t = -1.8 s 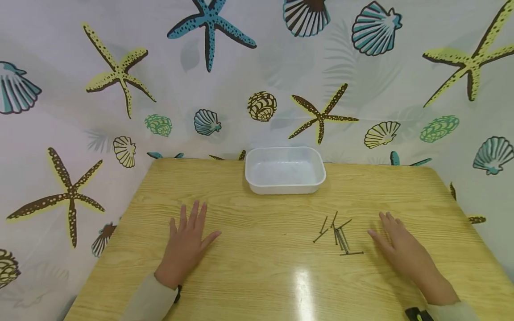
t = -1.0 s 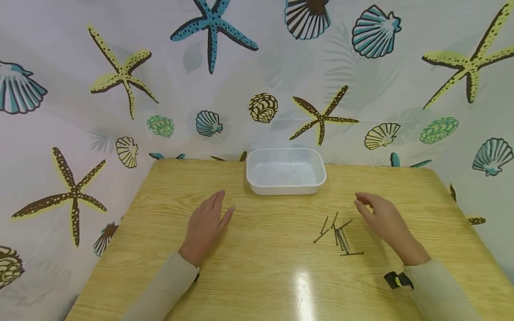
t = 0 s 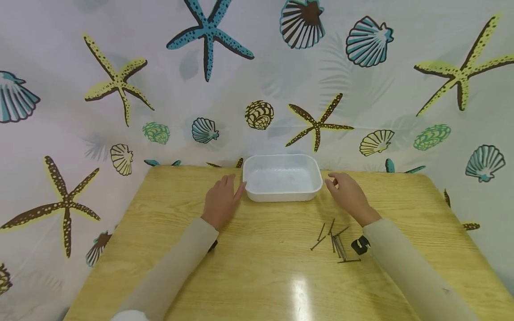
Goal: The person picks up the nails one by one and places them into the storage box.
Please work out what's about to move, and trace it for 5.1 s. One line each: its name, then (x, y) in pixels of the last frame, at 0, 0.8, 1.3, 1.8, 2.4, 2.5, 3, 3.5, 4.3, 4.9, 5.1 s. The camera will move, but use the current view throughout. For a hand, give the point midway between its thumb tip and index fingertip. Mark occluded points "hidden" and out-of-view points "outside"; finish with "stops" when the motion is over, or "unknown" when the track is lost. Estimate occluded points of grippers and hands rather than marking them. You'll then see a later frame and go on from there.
white plastic storage box: (283, 177) (282, 177) (281, 177) (281, 179) (278, 185) (277, 187) (273, 195) (271, 206) (269, 226) (269, 234) (268, 233)
left hand: (242, 180) (249, 167) (247, 166) (247, 165) (243, 172) (242, 173) (236, 181) (233, 191) (229, 209) (230, 215) (229, 215)
right hand: (325, 177) (314, 166) (314, 165) (314, 167) (312, 173) (311, 173) (309, 180) (309, 191) (309, 211) (310, 217) (310, 218)

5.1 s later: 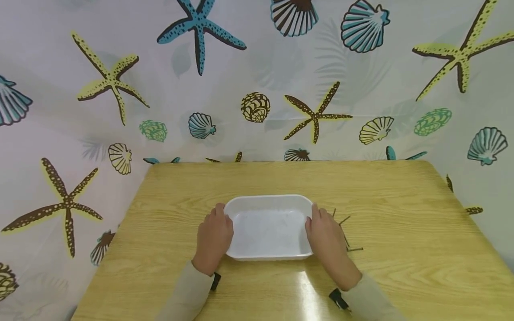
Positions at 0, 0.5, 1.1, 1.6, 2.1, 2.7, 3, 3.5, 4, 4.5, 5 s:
dark metal nail: (355, 250) (355, 250) (355, 250) (355, 250) (355, 250) (349, 251) (348, 256) (346, 253) (342, 258) (342, 262) (336, 255)
right hand: (310, 209) (309, 208) (344, 221) (352, 240) (349, 246) (342, 249) (340, 253) (339, 250) (337, 253) (339, 248) (343, 246)

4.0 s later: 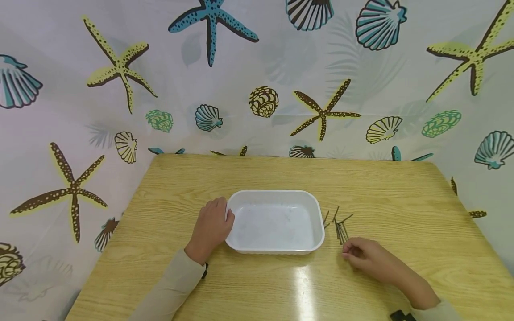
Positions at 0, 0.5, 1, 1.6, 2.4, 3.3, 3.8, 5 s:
dark metal nail: (346, 256) (347, 260) (341, 252) (339, 256) (340, 256) (340, 225) (318, 216) (279, 208)
right hand: (340, 250) (343, 246) (346, 245) (344, 252) (344, 253) (342, 225) (324, 217) (286, 207)

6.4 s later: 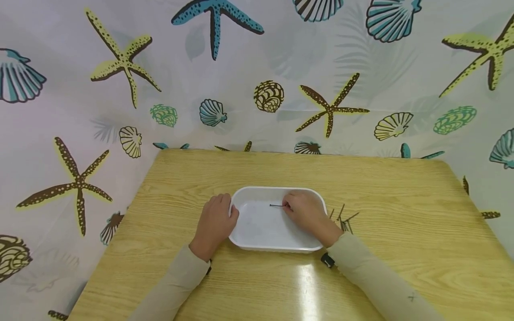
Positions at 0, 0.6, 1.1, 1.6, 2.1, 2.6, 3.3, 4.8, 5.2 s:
right hand: (285, 204) (285, 206) (285, 206) (282, 204) (316, 203) (351, 211) (350, 217) stops

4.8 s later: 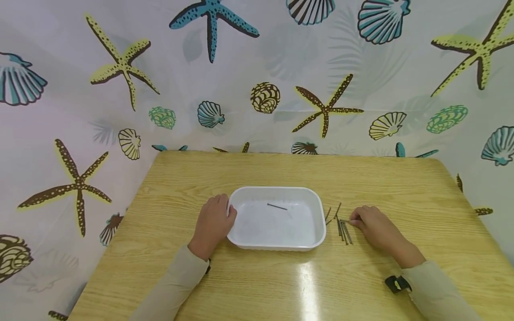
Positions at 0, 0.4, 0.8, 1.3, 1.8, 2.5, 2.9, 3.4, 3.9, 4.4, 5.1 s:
dark metal nail: (347, 221) (347, 218) (347, 217) (342, 217) (334, 218) (333, 215) (325, 215) (316, 214) (305, 214) (295, 217) (286, 215)
right hand: (348, 219) (348, 218) (349, 217) (345, 217) (335, 216) (335, 214) (329, 214) (318, 213) (308, 213) (300, 215) (291, 212)

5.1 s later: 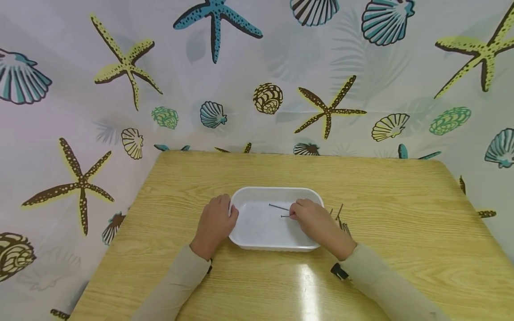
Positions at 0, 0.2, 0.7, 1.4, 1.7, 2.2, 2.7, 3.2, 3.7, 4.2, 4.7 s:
dark metal nail: (288, 216) (286, 215) (280, 212) (279, 207) (277, 209) stops
right hand: (292, 213) (290, 211) (284, 210) (282, 206) (280, 207) (280, 208) (279, 209) (278, 204) (303, 203) (335, 207) (348, 221)

